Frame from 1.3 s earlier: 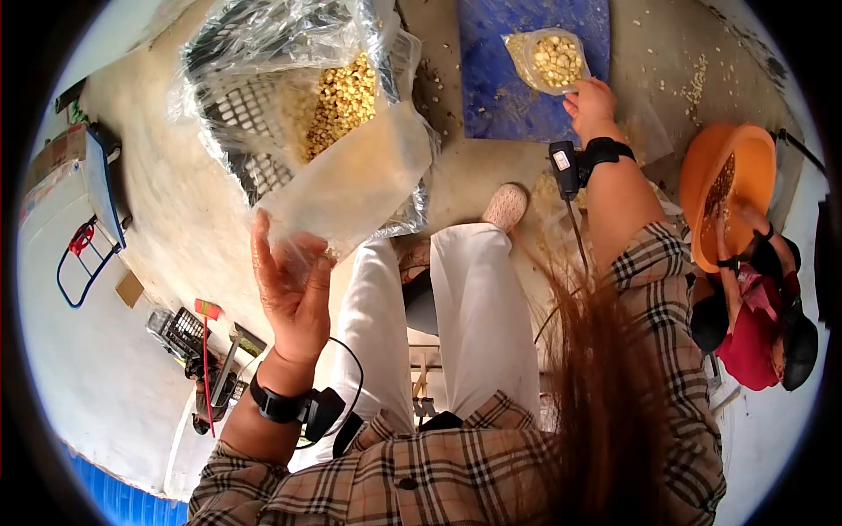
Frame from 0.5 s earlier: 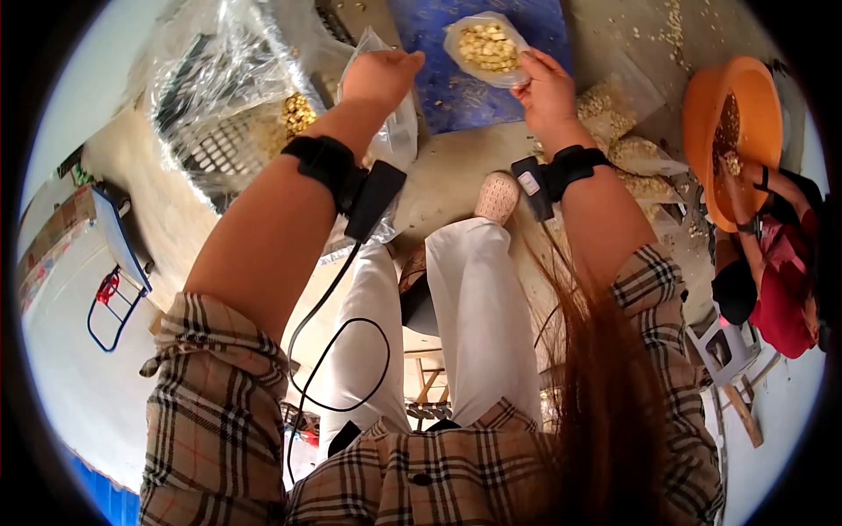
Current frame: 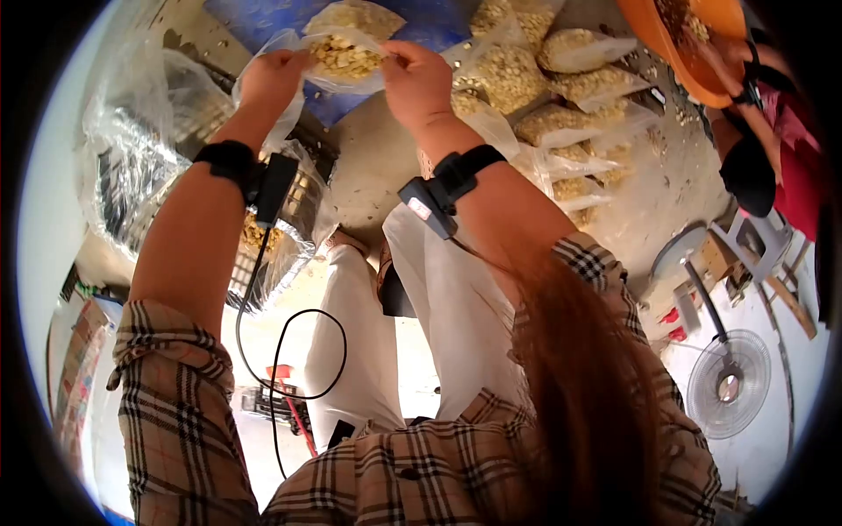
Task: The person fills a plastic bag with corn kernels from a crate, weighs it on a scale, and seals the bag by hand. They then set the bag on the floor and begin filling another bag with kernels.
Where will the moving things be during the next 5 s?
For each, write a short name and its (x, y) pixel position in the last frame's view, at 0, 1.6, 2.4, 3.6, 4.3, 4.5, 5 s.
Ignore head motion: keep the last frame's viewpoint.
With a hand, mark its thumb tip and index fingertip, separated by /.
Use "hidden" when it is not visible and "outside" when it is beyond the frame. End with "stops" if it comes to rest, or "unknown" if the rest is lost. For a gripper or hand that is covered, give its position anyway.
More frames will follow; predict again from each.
empty clear plastic bag: (274, 103) (384, 264) (272, 429) (224, 490) (235, 523) outside outside
open clear bag of kernels: (347, 47) (368, 210) (242, 369) (182, 461) (187, 499) (187, 525) outside
sealed clear bag of kernels: hidden (589, 252) (425, 116) (254, 29) stops
left hand: (310, 56)/(299, 64) (314, 251)/(323, 257) (229, 411)/(245, 414) (198, 482)/(220, 486) (200, 511)/(218, 512) outside outside
right hand: (383, 58)/(384, 49) (590, 279)/(588, 281) (507, 160)/(505, 171) (534, 253)/(525, 284) (400, 363)/(390, 350) outside (356, 489)/(348, 466)

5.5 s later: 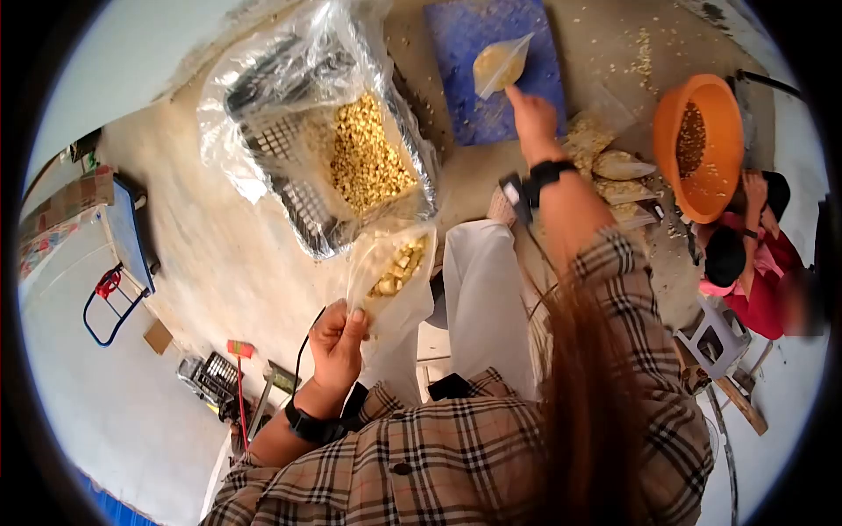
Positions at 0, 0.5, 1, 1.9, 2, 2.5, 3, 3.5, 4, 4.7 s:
empty clear plastic bag: (399, 320) (409, 290) (463, 286) (493, 282) (496, 284) (504, 285) (504, 285) (500, 305) (389, 312) (363, 331)
open clear bag of kernels: (392, 267) (392, 259) (456, 237) (481, 242) (483, 245) (500, 241) (505, 248) (502, 255) (391, 252) (340, 276)
sealed clear bag of kernels: (500, 66) (514, 95) (573, 185) (547, 163) (548, 160) (510, 159) stops
sealed clear bag of kernels: hidden hidden hidden (591, 281) (591, 281) (591, 281) (577, 286) (593, 278) (529, 89) (503, 82)
left hand: (359, 310)/(365, 329) (364, 292)/(369, 310) (425, 273)/(424, 294) (457, 269)/(457, 283) (461, 270)/(460, 284) (481, 268)/(480, 274) (494, 265)/(488, 270) (474, 280)/(473, 291) (366, 292)/(371, 311) (324, 319)/(334, 338)
right hand: (506, 94)/(517, 109) (527, 112)/(529, 123) (580, 216)/(581, 223) (565, 187)/(564, 191) (563, 186)/(562, 190) (586, 257)/(583, 259) (565, 301)/(564, 302) (600, 300)/(594, 299) (549, 113)/(546, 125) (570, 208)/(579, 193)

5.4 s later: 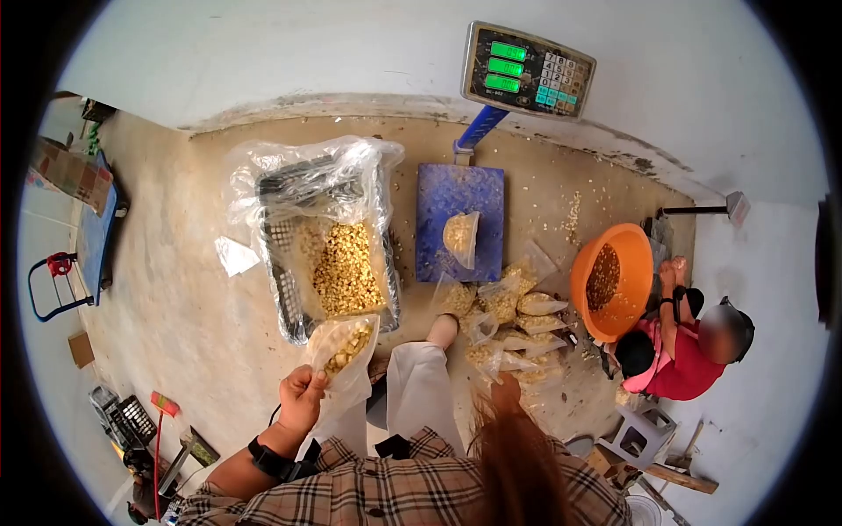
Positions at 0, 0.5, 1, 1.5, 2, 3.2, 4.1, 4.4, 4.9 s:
empty clear plastic bag: (347, 387) (357, 393) (377, 378) (369, 370) (394, 363) (381, 366) (461, 384) (469, 390) (467, 392)
open clear bag of kernels: (342, 346) (351, 352) (373, 347) (378, 344) (399, 335) (380, 336) (466, 352) (478, 361) (476, 363)
sealed clear bag of kernels: (453, 296) (453, 296) (453, 296) (458, 296) (479, 313) hidden (536, 407) stops
sealed clear bag of kernels: (460, 237) (460, 237) (460, 237) (460, 237) (460, 237) (466, 232) (497, 409) (495, 421) (497, 404)
left hand: (323, 373)/(325, 390) (331, 379)/(333, 394) (353, 367)/(353, 383) (361, 360)/(360, 372) (380, 357)/(380, 371) (363, 356)/(360, 373) (452, 364)/(450, 370) (469, 371)/(466, 375) (470, 371)/(465, 379)
right hand: (495, 384)/(502, 375) (501, 386)/(508, 377) (458, 333)/(467, 327) (432, 302)/(440, 305) (490, 310)/(488, 311) (474, 236)/(481, 240) (512, 429)/(507, 434) (502, 441)/(500, 444) (498, 412)/(503, 413)

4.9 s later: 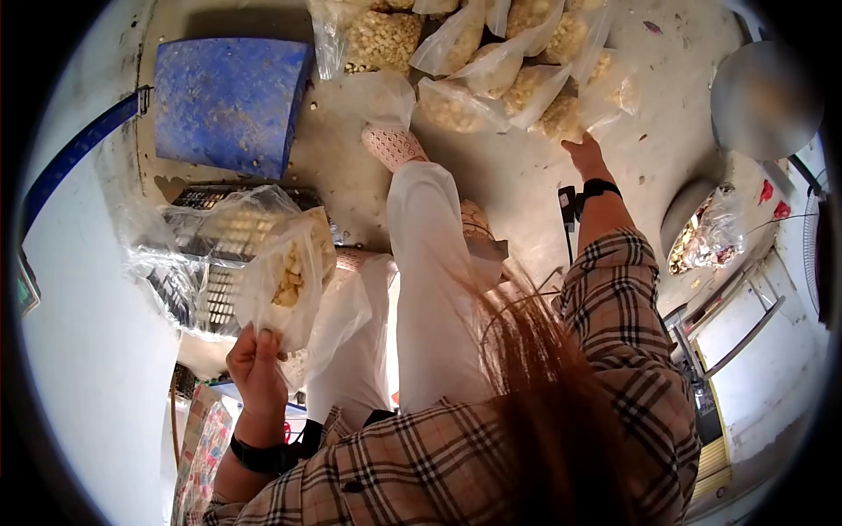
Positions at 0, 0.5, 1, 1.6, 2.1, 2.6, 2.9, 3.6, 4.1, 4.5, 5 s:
empty clear plastic bag: (337, 313) (268, 349) (238, 363) (257, 377) (264, 371) (250, 372) (237, 370) (227, 348) (208, 342) (197, 349) (199, 357)
open clear bag of kernels: (289, 272) (248, 303) (222, 337) (224, 361) (223, 359) (228, 345) (229, 333) (202, 320) (177, 296) (183, 177) (205, 140)
sealed clear bag of kernels: (563, 118) (541, 129) stops
left hand: (264, 331)/(276, 342) (231, 357)/(244, 362) (232, 369)/(244, 383) (252, 378)/(260, 383) (265, 372)/(259, 365) (246, 364)/(251, 372) (240, 368)/(239, 372) (225, 340)/(221, 347) (196, 330)/(191, 330) (201, 355)/(194, 354) (202, 361)/(188, 359)
right hand: (563, 140)/(575, 131) (510, 141)/(516, 123) (204, 308)/(201, 294) (222, 368)/(218, 369) (211, 367)/(209, 361) (226, 326)/(224, 321) (252, 308)/(248, 297) (203, 307)/(199, 301) (155, 270)/(152, 266) (175, 167)/(175, 164) (196, 131)/(199, 112)

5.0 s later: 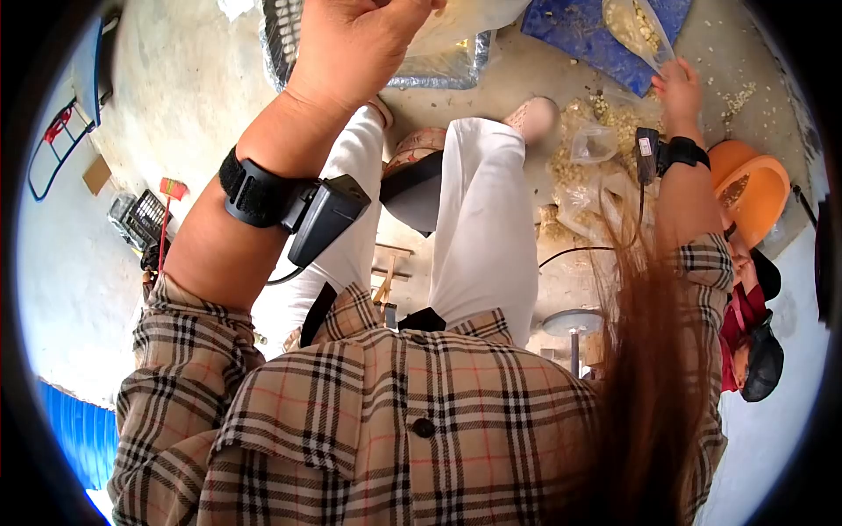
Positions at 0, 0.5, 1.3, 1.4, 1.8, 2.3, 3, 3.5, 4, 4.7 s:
empty clear plastic bag: (467, 18) (564, 18) (563, 35) (571, 36) (589, 62) (557, 33) (486, 24) outside outside (296, 28)
left hand: (419, 1)/outside (516, 21)/(564, 21) (541, 122)/(562, 115) (541, 99)/(567, 81) (580, 43)/outside (473, 37)/(497, 29) (401, 40)/(412, 39) (290, 29)/(289, 1) (283, 86)/(336, 88) (299, 119)/(297, 113)
right hand: (666, 61)/(671, 60) (620, 97)/(639, 74) (598, 68)/(594, 49) (606, 72)/(602, 54) (618, 95)/(614, 77) (615, 85)/(605, 65) outside outside outside outside

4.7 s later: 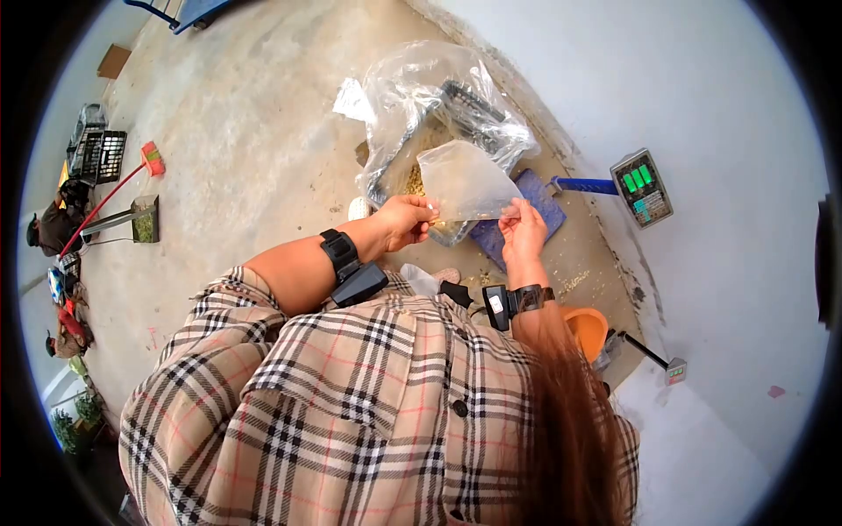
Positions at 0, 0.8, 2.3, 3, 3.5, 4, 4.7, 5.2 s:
empty clear plastic bag: (467, 181) (463, 180) (503, 190) (559, 314) (512, 352) (497, 355) (532, 296) (527, 292)
left hand: (434, 212)/(434, 209) (450, 209)/(453, 203) (350, 187)/(349, 181) (445, 211)/(445, 202) (472, 250)/(471, 242) (459, 261)/(457, 255) (433, 265)/(431, 259) (371, 250)/(370, 240)
right hand: (524, 200)/(517, 202) (487, 191)/(481, 206) (517, 219)/(514, 223) (550, 349)/(545, 350) (494, 381)/(495, 385) (487, 379)/(485, 383) (535, 306)/(532, 306) (482, 358)/(479, 359)

